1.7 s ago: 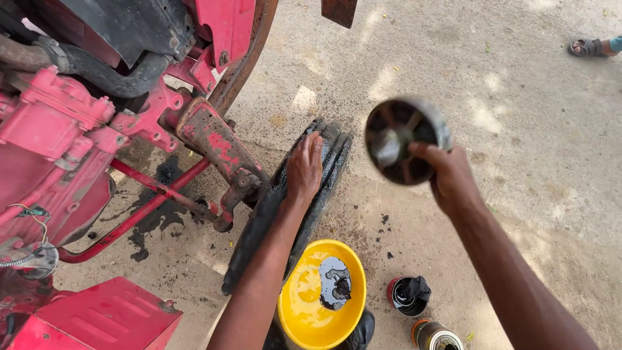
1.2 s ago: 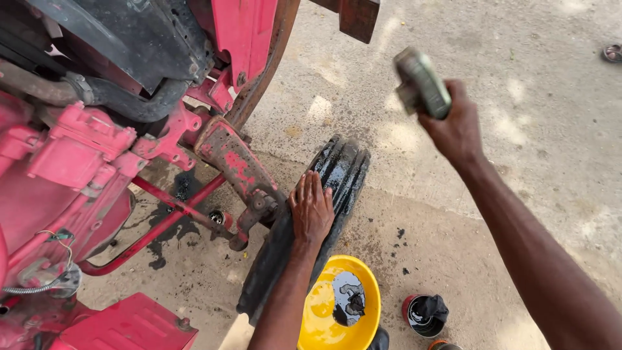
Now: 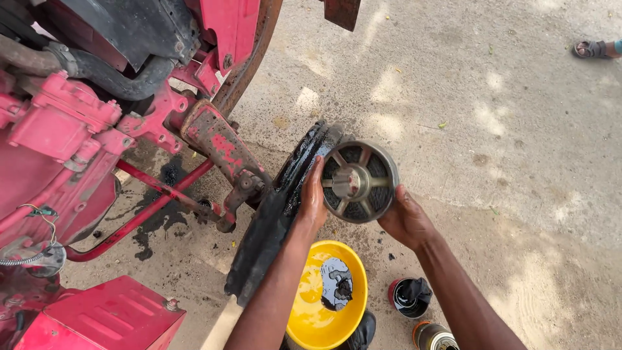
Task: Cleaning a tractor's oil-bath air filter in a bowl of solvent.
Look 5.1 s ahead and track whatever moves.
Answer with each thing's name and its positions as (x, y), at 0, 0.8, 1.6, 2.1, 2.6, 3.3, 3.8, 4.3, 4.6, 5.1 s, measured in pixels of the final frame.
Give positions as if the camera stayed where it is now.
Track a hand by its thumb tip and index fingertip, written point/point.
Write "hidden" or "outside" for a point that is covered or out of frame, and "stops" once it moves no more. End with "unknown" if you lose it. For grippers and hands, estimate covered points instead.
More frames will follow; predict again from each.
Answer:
round metal mesh filter element: (359, 182) (419, 62) (401, 220) (380, 255) (399, 252) (415, 251) (406, 243) (406, 248) (410, 254) (413, 252)
left hand: (316, 162)/(320, 159) (311, 177)/(300, 159) (327, 198)/(348, 192) (347, 239)/(346, 229) (341, 197)/(340, 189) (390, 214)/(390, 209) (378, 207)/(381, 207) (375, 209)/(379, 200) (386, 211)/(392, 212) (376, 238)/(380, 225)
right hand: (396, 188)/(374, 181) (398, 104)/(413, 83) (451, 217)/(414, 208) (422, 255)/(393, 241) (447, 251)/(415, 238) (475, 246)/(426, 229) (441, 244)/(443, 239) (484, 221)/(447, 223) (460, 228)/(426, 226) (462, 232)/(431, 228)

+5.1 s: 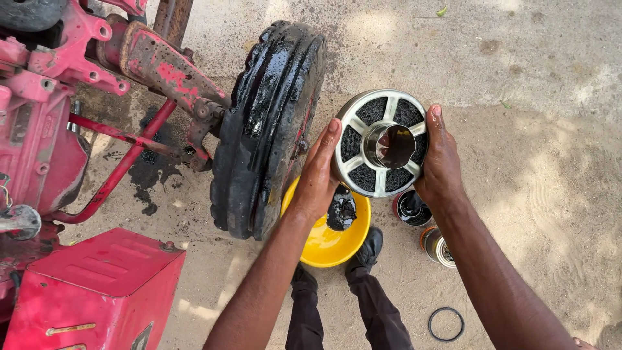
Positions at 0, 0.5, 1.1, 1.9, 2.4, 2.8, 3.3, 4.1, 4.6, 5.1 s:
round metal mesh filter element: (382, 143) (326, 168) (361, 211) (346, 178) (342, 192) (340, 198) (339, 202) (343, 186) (347, 184) (338, 180)
left hand: (328, 127)/(344, 120) (286, 153)/(308, 142) (323, 199)/(333, 181) (332, 172)/(337, 163) (318, 177)/(333, 174) (317, 176)/(335, 177) (321, 174)/(335, 181) (328, 183)/(326, 173) (335, 195)/(326, 173) (322, 192)/(322, 177)
right hand: (437, 108)/(405, 115) (310, 192)/(308, 172) (412, 166)/(404, 179) (339, 186)/(341, 181) (366, 149)/(366, 156) (336, 191)/(334, 177) (331, 188)/(329, 181) (358, 171)/(352, 170) (367, 170)/(358, 166) (363, 179)/(355, 173)

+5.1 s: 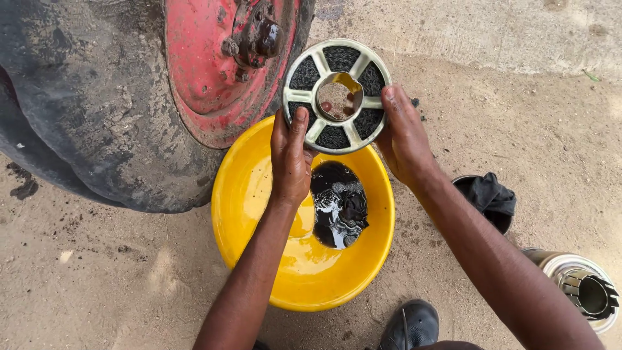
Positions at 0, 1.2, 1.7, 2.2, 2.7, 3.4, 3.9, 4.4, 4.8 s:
round metal mesh filter element: (337, 96) (332, 127) (336, 130) (338, 135) (341, 137) (350, 155) (358, 152) (355, 150) (355, 145)
left hand: (298, 112)/(301, 92) (275, 123)/(290, 118) (289, 119)/(295, 115) (289, 122)/(296, 120) (291, 118)/(303, 122) (308, 121)/(322, 125) (336, 132)/(331, 119) (324, 124)/(323, 110) (334, 134)/(335, 117)
right hand: (394, 90)/(373, 90) (364, 105)/(367, 93) (363, 102)/(368, 95) (414, 64)/(411, 69) (385, 77)/(385, 83) (344, 122)/(343, 103) (365, 101)/(361, 103) (368, 100)/(361, 111) (375, 97)/(367, 104)

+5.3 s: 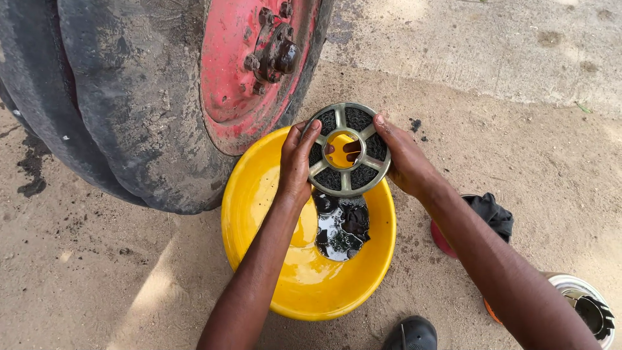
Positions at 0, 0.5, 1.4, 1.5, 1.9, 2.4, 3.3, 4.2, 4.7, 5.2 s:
round metal mesh filter element: (346, 150) (351, 142) (358, 152) (358, 155) (355, 151) (351, 169) (366, 161) (358, 181) (317, 172) (322, 171)
left hand: (315, 123)/(320, 121) (305, 132)/(320, 129) (305, 139)/(315, 128) (307, 143)/(325, 133) (300, 143)/(306, 133) (308, 142)/(326, 142) (281, 140)/(297, 143) (292, 152)/(302, 159) (296, 166)/(307, 161) (304, 161)/(318, 156)
right hand: (380, 116)/(357, 125) (393, 115)/(374, 120) (411, 106)/(381, 111) (408, 104)/(380, 111) (418, 120)/(395, 122) (394, 122)/(367, 129) (374, 148)/(378, 135) (366, 168)/(380, 149) (313, 213)/(321, 176) (325, 204)/(333, 171)

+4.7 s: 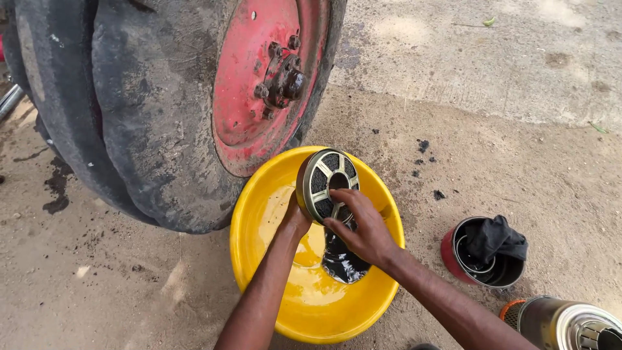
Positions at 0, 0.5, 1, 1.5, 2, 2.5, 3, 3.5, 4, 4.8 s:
round metal mesh filter element: (328, 186) (335, 185) (555, 240) outside outside outside stops
red metal oil cup with black interior: (483, 253) (483, 253) (483, 253) (483, 253) (568, 277) outside (460, 218) (381, 203) (395, 199) outside
black cloth rag: (496, 239) (496, 239) (496, 239) (496, 239) (496, 239) (506, 239) (431, 185) (454, 182) (429, 220) (397, 220)
left hand: (308, 181)/(319, 177) (315, 176)/(330, 171) (451, 194)/(450, 204) (507, 254)/(501, 250) (455, 250)/(447, 234) (461, 230)/(451, 227) (401, 177)/(381, 166) (355, 171)/(333, 159) (360, 167)/(349, 167) (293, 202)/(299, 188)
right hand: (325, 226)/(332, 189) (337, 217)/(345, 184) (471, 258)/(499, 237) outside outside (509, 254)/(544, 237) (454, 195)/(451, 189) (481, 184)/(482, 166) (432, 215)/(428, 197) (421, 199)/(413, 191)

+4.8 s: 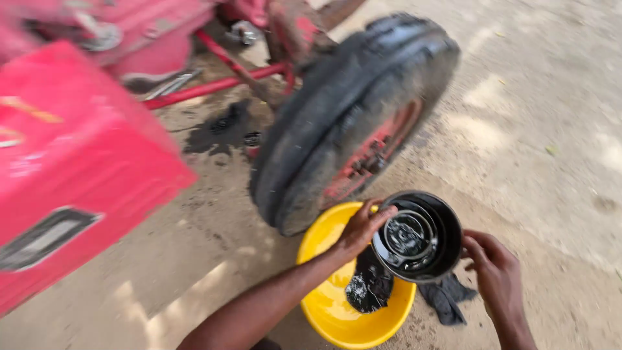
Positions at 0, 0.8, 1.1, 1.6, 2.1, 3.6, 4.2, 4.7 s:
red metal oil cup with black interior: (416, 236) (21, 208) outside outside outside outside outside outside
left hand: (393, 210)/(388, 203) outside outside outside unknown
right hand: (468, 238)/(463, 233) outside outside outside unknown

